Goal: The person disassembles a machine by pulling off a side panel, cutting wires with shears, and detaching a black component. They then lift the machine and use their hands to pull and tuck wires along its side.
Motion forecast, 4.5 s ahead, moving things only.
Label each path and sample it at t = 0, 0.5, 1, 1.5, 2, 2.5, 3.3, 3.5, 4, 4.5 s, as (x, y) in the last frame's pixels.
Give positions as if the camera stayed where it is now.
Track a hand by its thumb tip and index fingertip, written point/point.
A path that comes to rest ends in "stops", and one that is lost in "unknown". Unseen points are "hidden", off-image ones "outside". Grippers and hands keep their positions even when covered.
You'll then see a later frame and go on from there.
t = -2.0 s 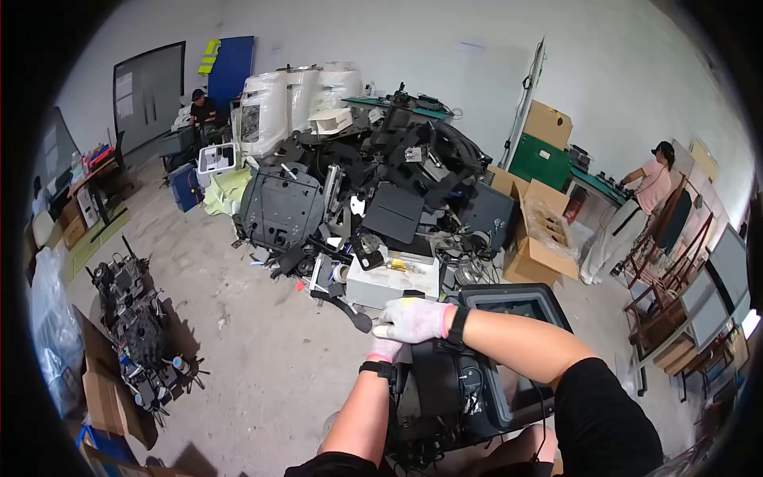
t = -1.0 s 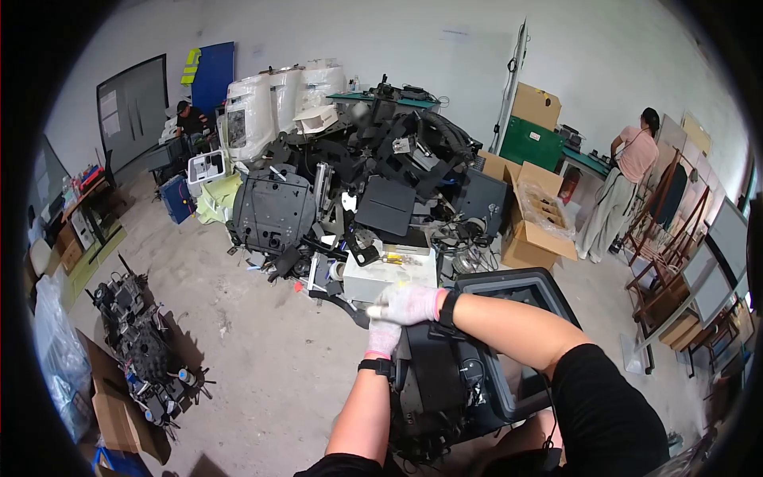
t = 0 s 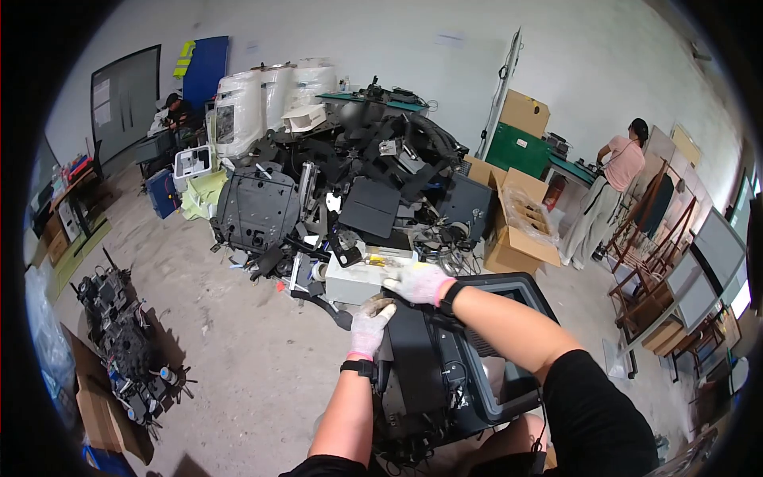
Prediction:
small black hex key: hidden hidden hidden hidden hidden hidden hidden hidden (403, 299) (388, 303)
right hand: (384, 286)/(392, 276) (392, 300)/(410, 297) (381, 321)/(396, 319) (358, 311)/(374, 314) (374, 294)/(379, 291) (398, 318)/(405, 308) (398, 291)/(397, 287) (398, 289)/(399, 284) (396, 291)/(399, 295) (382, 296)/(390, 304)

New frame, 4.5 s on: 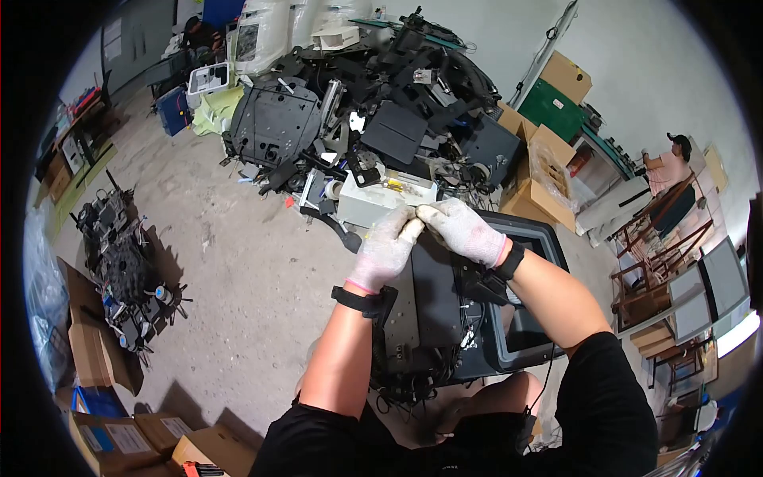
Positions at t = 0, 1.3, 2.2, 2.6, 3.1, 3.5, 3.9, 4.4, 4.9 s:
small black hex key: (423, 221) (440, 223) (436, 220) (436, 220) (435, 222) (436, 220) hidden hidden hidden
left hand: (419, 222)/(417, 218) (369, 220)/(374, 234) (390, 226)/(401, 233) (393, 225)/(405, 234) (400, 229)/(410, 239) (400, 228)/(411, 238) (399, 227)/(410, 238) (396, 227)/(408, 237) (373, 220)/(386, 228)
right hand: (420, 211)/(423, 223) (438, 230)/(446, 218) (441, 222)/(449, 217) (440, 222)/(448, 221) (439, 227)/(442, 223) (438, 227)/(444, 222) (435, 222)/(442, 223) (438, 220)/(439, 198) (422, 248)/(428, 242)

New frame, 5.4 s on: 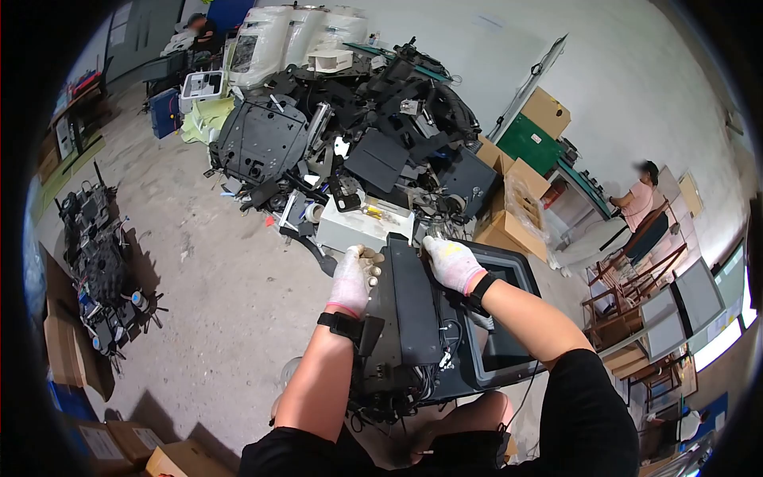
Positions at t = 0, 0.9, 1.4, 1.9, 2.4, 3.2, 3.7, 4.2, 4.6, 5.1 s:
small black hex key: hidden hidden (421, 241) (410, 275) (417, 274) (428, 240) (429, 240) (422, 243) (430, 238) (423, 243)
right hand: (433, 257)/(429, 250) (406, 276)/(410, 269) (430, 244)/(427, 240) (422, 273)/(417, 269) (418, 262)/(431, 253) (430, 228)/(432, 230) (431, 228)/(433, 232) (425, 232)/(424, 234) (436, 222)/(424, 237) (426, 223)/(421, 236)

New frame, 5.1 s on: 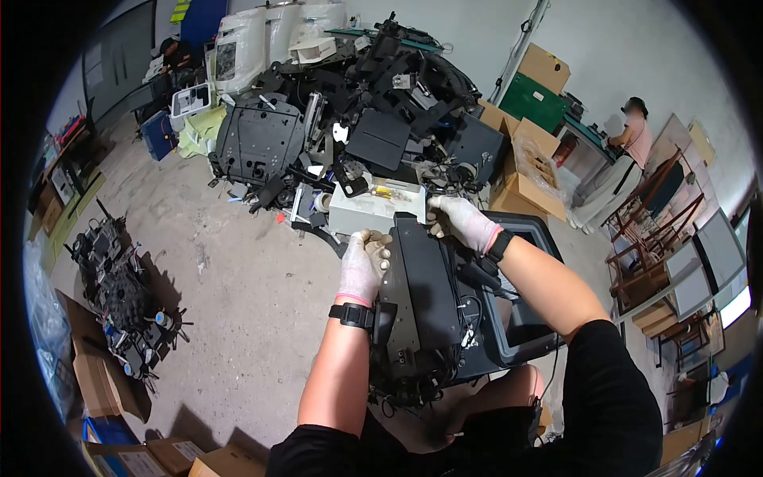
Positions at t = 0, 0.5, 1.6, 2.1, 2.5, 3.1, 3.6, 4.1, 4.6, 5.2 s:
small black hex key: (429, 219) (437, 215) (430, 218) (427, 210) (428, 207) (426, 211) (424, 219) (423, 226) (413, 228) (588, 406)
left hand: (365, 230)/(377, 236) (369, 231)/(381, 235) (361, 231)/(375, 234) (366, 229)/(378, 234) (366, 230)/(378, 236) (367, 230)/(379, 235) (367, 230)/(379, 235) (367, 231)/(379, 235) (396, 231)/(410, 237) (570, 409)/(573, 410)
right hand: (430, 198)/(427, 213) (439, 197)/(440, 195) (432, 203)/(431, 206) (427, 194)/(427, 209) (431, 193)/(431, 209) (429, 195)/(431, 208) (424, 213)/(435, 211) (426, 231)/(432, 226) (414, 234)/(417, 224) (585, 407)/(580, 401)

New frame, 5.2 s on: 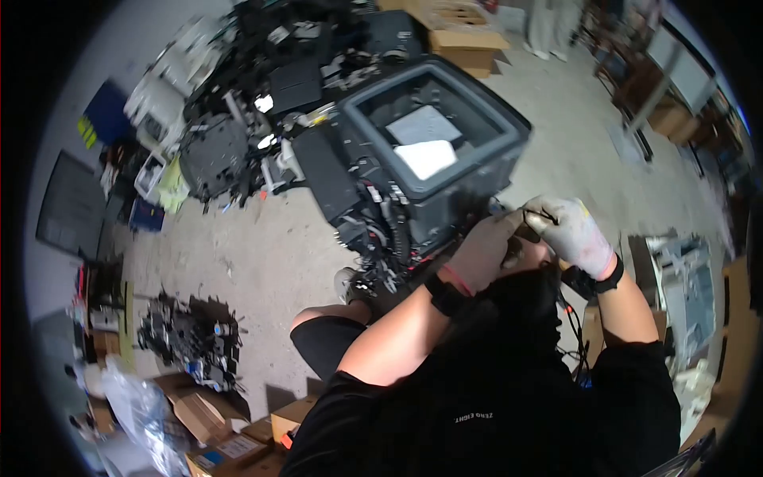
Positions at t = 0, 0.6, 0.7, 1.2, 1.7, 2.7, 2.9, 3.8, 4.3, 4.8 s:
orange and black utility knife: hidden (560, 300) (560, 300) (560, 300) (560, 300) (560, 300) (560, 300) (560, 300) (585, 259) (397, 182)
left hand: (519, 225)/(531, 227) (345, 192)/(315, 183) (355, 195)/(320, 185) (364, 201)/(314, 197) (353, 206)/(313, 197) (357, 184)/(345, 172) (366, 180)/(351, 168) (351, 171)/(342, 162) (364, 174)/(353, 172) (358, 176)/(355, 177)
right hand: (534, 217)/(528, 212) (584, 265)/(584, 269) (583, 265)/(583, 268) (599, 230)/(592, 234) (534, 147)/(518, 139) (365, 162)/(371, 155) (390, 139)/(393, 136) (556, 294)/(551, 295) (578, 263)/(578, 252) (400, 198)/(389, 169)

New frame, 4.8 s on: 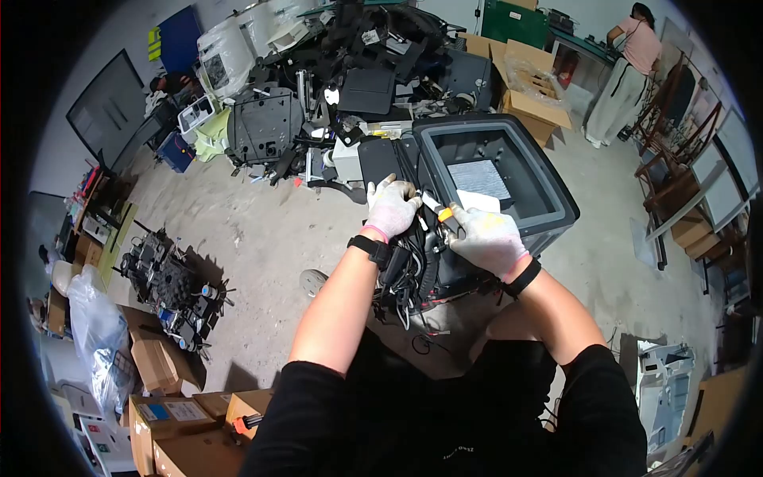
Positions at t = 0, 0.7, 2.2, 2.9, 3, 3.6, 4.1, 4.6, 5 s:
orange and black utility knife: (459, 222) (453, 205) (453, 213) (449, 213) (459, 196) (587, 258) (589, 355) (575, 360) hidden
left hand: (418, 202)/(413, 201) (422, 206)/(418, 201) (421, 205)/(415, 191) (424, 206)/(415, 193) (424, 207)/(415, 194) (409, 185)/(405, 188) (416, 202)/(418, 213) (398, 189)/(391, 200) (404, 198)/(405, 187)
right hand: (456, 236)/(456, 207) (456, 216)/(462, 205) (454, 223)/(460, 214) (449, 218)/(457, 209) (453, 206)/(463, 199) (580, 246)/(583, 236) (589, 341)/(589, 345) (571, 357)/(573, 366) (567, 370)/(569, 380)

